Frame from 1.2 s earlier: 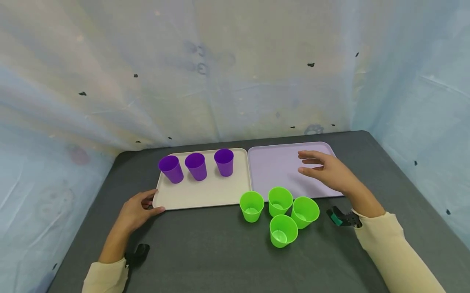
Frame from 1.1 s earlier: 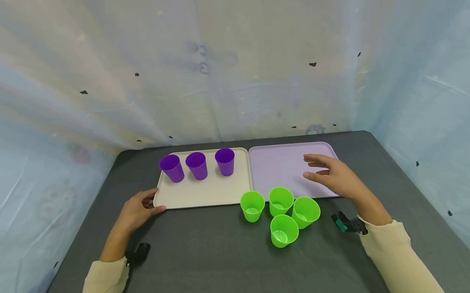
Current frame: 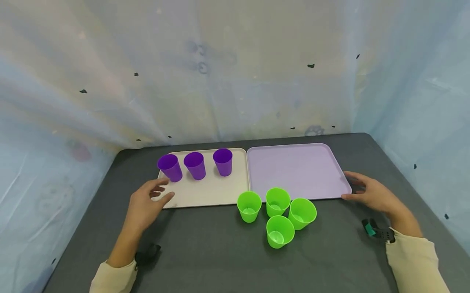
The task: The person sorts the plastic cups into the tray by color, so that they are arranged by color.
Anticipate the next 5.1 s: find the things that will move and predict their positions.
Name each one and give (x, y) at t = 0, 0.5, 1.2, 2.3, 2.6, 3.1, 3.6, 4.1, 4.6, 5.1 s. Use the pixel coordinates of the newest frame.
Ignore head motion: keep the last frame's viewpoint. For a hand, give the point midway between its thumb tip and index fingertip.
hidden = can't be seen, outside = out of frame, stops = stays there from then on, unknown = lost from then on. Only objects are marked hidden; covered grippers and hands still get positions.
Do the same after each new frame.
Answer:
green plastic cup: (249, 206) (249, 206) (249, 206) (250, 206) (250, 207) (250, 205) (248, 203) (247, 201) (249, 186) (266, 172)
left hand: (167, 188) (224, 194) (247, 203) (249, 205) (249, 206) (248, 205) (246, 201) (245, 200) (248, 185) (265, 170)

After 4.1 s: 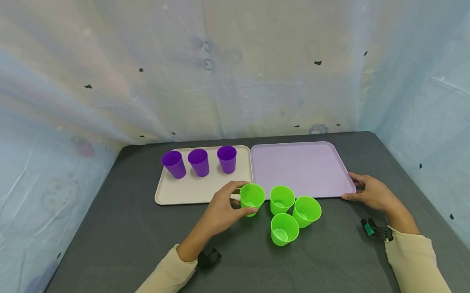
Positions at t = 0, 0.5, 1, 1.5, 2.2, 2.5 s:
green plastic cup: (252, 199) (254, 184) (271, 170) (280, 158) (297, 148) (302, 147)
left hand: (250, 197) (253, 183) (270, 168) (278, 157) (296, 145) (302, 144)

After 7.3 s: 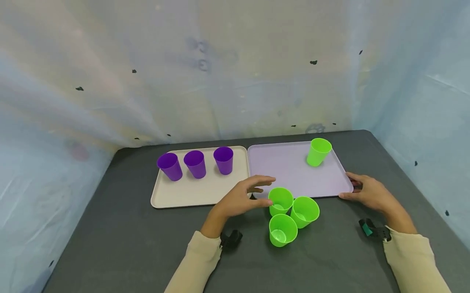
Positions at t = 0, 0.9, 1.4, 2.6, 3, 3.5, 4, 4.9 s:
green plastic cup: (281, 201) (280, 201) (280, 201) (272, 190) (271, 189) (272, 190) (275, 186) (287, 171)
left hand: (270, 193) (279, 200) (279, 201) (272, 190) (271, 189) (272, 189) (274, 184) (288, 167)

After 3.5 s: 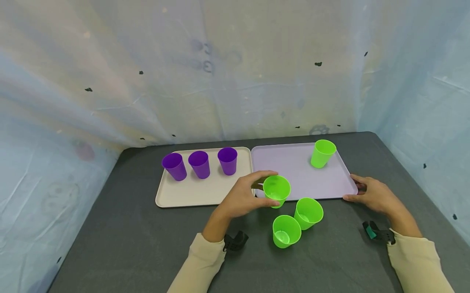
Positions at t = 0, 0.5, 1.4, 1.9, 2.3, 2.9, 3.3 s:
green plastic cup: (276, 190) (279, 187) (291, 172) (296, 168) (298, 161) (299, 156) (299, 152)
left hand: (276, 190) (278, 185) (292, 168) (298, 163) (300, 156) (300, 150) (299, 146)

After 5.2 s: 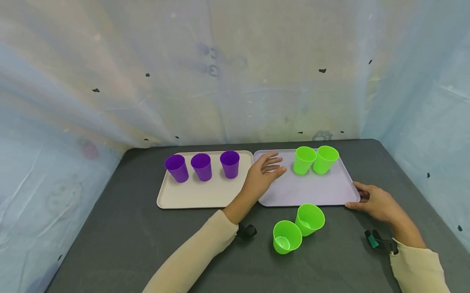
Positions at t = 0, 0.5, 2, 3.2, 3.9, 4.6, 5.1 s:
green plastic cup: (287, 237) (287, 237) (287, 236) (284, 231) (275, 216) (272, 189) (273, 182)
left hand: (281, 161) (270, 187) (288, 235) (286, 232) (277, 215) (273, 187) (274, 178)

